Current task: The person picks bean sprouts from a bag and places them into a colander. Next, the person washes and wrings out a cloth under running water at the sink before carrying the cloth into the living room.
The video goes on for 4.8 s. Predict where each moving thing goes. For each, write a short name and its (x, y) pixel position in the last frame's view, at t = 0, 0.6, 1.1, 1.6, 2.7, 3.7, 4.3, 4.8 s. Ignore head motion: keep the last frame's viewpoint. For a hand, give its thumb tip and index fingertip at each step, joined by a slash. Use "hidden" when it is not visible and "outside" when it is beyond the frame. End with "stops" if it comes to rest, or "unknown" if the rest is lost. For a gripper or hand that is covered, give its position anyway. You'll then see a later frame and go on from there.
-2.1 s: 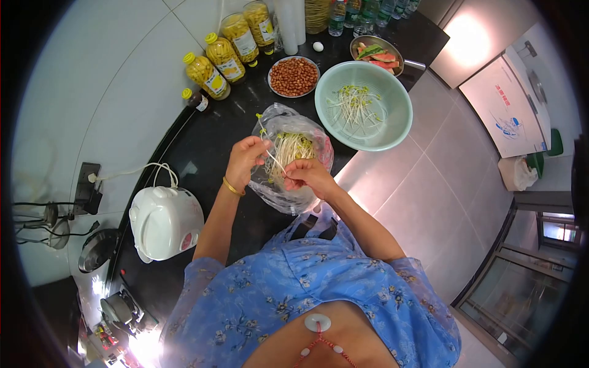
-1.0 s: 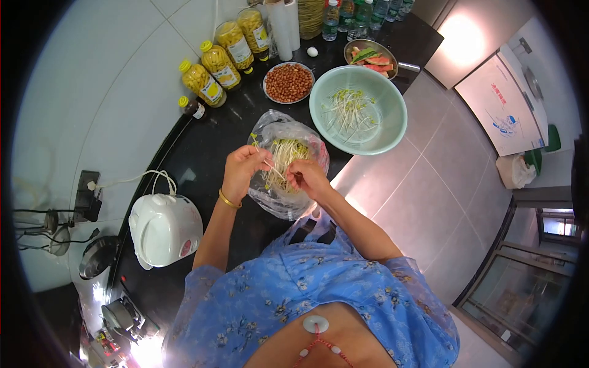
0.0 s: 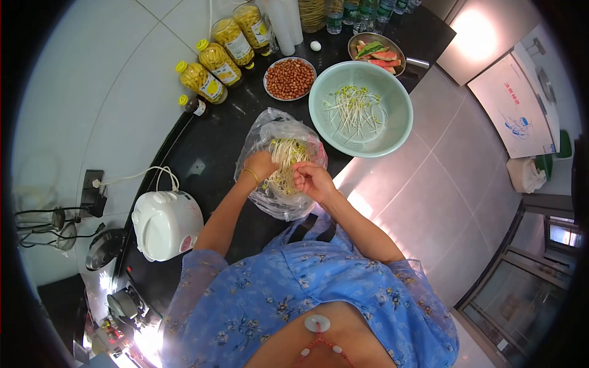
bean sprout: hidden (258, 187) (257, 188) (277, 156) hidden hidden hidden hidden
left hand: (275, 164)/(267, 165) (256, 170)/(255, 176) (257, 190)/(255, 194) (278, 155)/(274, 158) (271, 153)/(269, 152) (276, 147)/(279, 151) (289, 158)/(286, 151) (278, 156)/(275, 156)
right hand: (300, 169)/(295, 167) (278, 178)/(273, 178) (280, 175)/(278, 175) (300, 166)/(299, 167) (306, 171)/(301, 170) (307, 182)/(302, 184) stops

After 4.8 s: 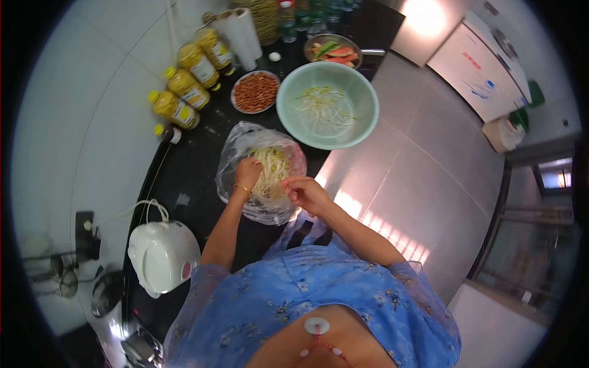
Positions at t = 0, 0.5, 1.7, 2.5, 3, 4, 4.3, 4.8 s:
bean sprout: hidden (236, 165) (217, 183) (299, 106) hidden hidden hidden hidden
left hand: (258, 166)/(255, 166) (235, 160)/(236, 160) (211, 167)/(218, 167) (299, 109)/(300, 102) (288, 105)/(278, 92) (250, 231)/(231, 228) (266, 216)/(251, 227) (251, 208)/(246, 203)
right hand: (291, 185)/(285, 184) (277, 174)/(273, 176) (264, 169)/(260, 165) (283, 172)/(279, 177) (301, 148)/(295, 152) (273, 164)/(262, 161) (254, 152)/(238, 127) (236, 157)/(235, 159)

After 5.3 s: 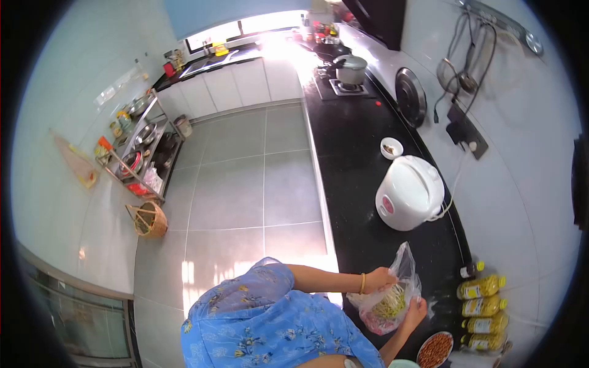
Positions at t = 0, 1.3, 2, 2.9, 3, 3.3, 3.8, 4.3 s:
pink and grey cloth: hidden hidden hidden (194, 66) (194, 66) (194, 69) (198, 63) (211, 60)
left hand: (398, 279)/(390, 284) (255, 124)/(261, 125) (199, 92)/(200, 92) (185, 73)/(186, 73) (183, 74)/(184, 74) (178, 71)/(179, 71) (188, 60)/(189, 60) (203, 57)/(206, 56)
right hand: (413, 299)/(413, 298) (285, 109)/(286, 109) (229, 76)/(229, 77) (200, 60)/(200, 61) (197, 62)/(197, 63) (192, 72)/(193, 69) (199, 62)/(200, 62) (210, 59)/(212, 60)

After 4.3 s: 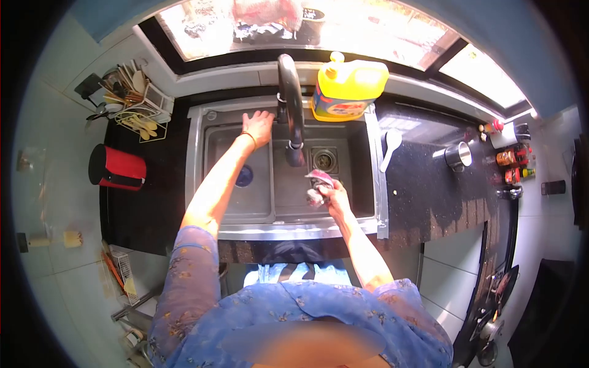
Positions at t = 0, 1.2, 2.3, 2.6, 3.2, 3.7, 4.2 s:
pink and grey cloth: (318, 187) (292, 170) (286, 177) (286, 174) (296, 179) (300, 179) (331, 179)
left hand: (264, 131)/(271, 117) (282, 160)/(291, 166) (287, 166)/(300, 166) (282, 165)/(291, 166) (299, 174)/(302, 173) (300, 176)/(307, 170) (330, 174)/(336, 174)
right hand: (320, 187)/(323, 180) (294, 168)/(298, 169) (291, 169)/(294, 170) (290, 166)/(290, 170) (296, 155)/(299, 167) (302, 142)/(292, 151) (319, 161)/(313, 162)

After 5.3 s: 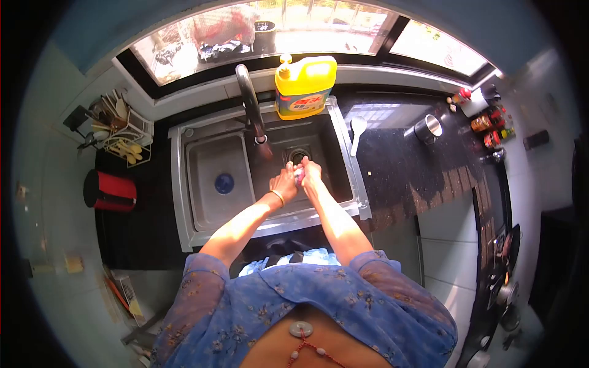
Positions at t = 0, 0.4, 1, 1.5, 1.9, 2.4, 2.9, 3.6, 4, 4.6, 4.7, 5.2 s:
pink and grey cloth: (298, 174) (289, 198) (342, 229) (416, 348) outside outside outside outside outside hidden hidden hidden
left hand: (298, 182)/(289, 168) (263, 181)/(268, 181) (340, 217)/(351, 214) (427, 334)/(428, 338) outside outside outside outside outside unknown
right hand: (304, 155)/(300, 161) (302, 186)/(300, 184) (359, 250)/(357, 245) (427, 355)/(427, 352) outside outside outside outside outside unknown

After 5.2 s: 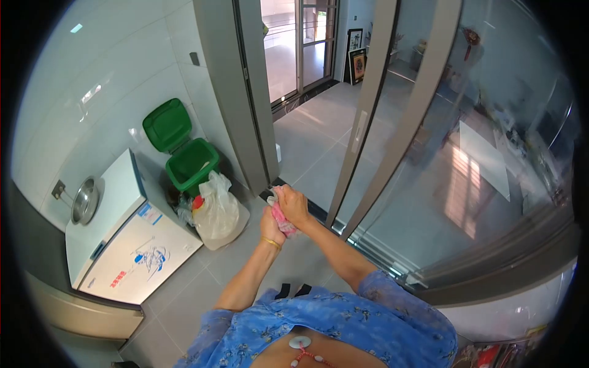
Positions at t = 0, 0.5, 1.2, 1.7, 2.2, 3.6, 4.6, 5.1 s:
pink and grey cloth: (282, 215) (295, 117) (339, 70) (361, 58) (387, 60) (433, 58) (456, 66) (463, 67)
left hand: (269, 201)/(278, 203) (287, 104)/(293, 105) (336, 71)/(339, 73) (362, 61)/(365, 63) (384, 55)/(386, 56) (434, 56)/(434, 58) (456, 65)/(457, 66) (463, 65)/(463, 66)
right hand: (274, 193)/(280, 194) (299, 103)/(300, 107) (338, 68)/(339, 68) (360, 53)/(362, 54) (395, 60)/(394, 61) (434, 55)/(434, 57) (457, 64)/(457, 65) (464, 66)/(464, 67)

